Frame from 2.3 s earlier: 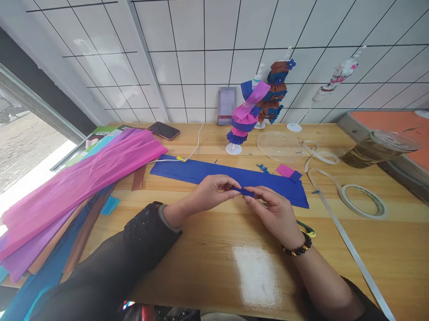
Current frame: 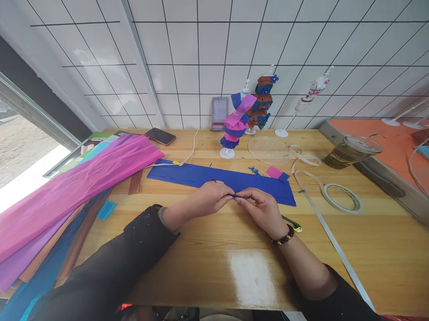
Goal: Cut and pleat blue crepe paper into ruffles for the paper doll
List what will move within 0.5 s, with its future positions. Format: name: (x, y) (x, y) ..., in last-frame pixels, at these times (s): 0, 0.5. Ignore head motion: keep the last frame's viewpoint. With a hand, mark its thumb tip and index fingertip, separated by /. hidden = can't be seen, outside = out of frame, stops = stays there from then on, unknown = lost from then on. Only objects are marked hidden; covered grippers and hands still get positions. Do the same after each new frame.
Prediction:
left hand: (231, 198)/(235, 199) (232, 193)/(240, 190)

